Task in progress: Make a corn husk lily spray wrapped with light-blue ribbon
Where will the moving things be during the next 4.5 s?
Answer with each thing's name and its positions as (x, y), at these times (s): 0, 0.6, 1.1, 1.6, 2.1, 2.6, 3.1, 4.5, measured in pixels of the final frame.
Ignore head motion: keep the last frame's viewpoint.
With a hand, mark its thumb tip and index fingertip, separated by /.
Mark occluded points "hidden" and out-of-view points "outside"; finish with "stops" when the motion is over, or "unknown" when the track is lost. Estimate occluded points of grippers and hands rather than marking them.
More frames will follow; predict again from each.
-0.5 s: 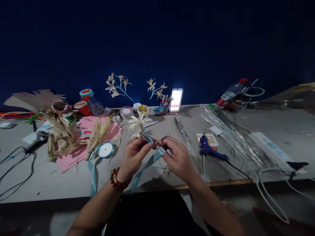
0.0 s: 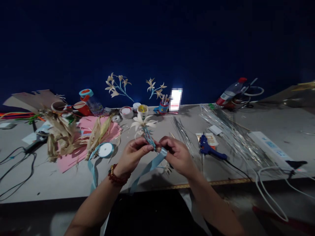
corn husk lily with blue-wrapped stem: (147, 132) (147, 132) (149, 131) (153, 129) (144, 133) (145, 134) (145, 134) (143, 137)
left hand: (153, 147)/(156, 145) (154, 148)/(151, 148) (153, 148)/(151, 144) (154, 146)/(152, 144) (152, 147)/(153, 150) (151, 147)/(154, 148) (151, 147)/(153, 149) (150, 148)/(150, 149)

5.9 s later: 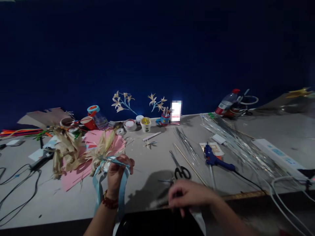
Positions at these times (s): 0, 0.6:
corn husk lily with blue-wrapped stem: (106, 159) (124, 161)
light-blue ribbon strip: (124, 182) (134, 187)
left hand: (126, 164)/(126, 164) (136, 169)/(138, 168)
right hand: (168, 201)/(167, 208) (152, 145)/(153, 145)

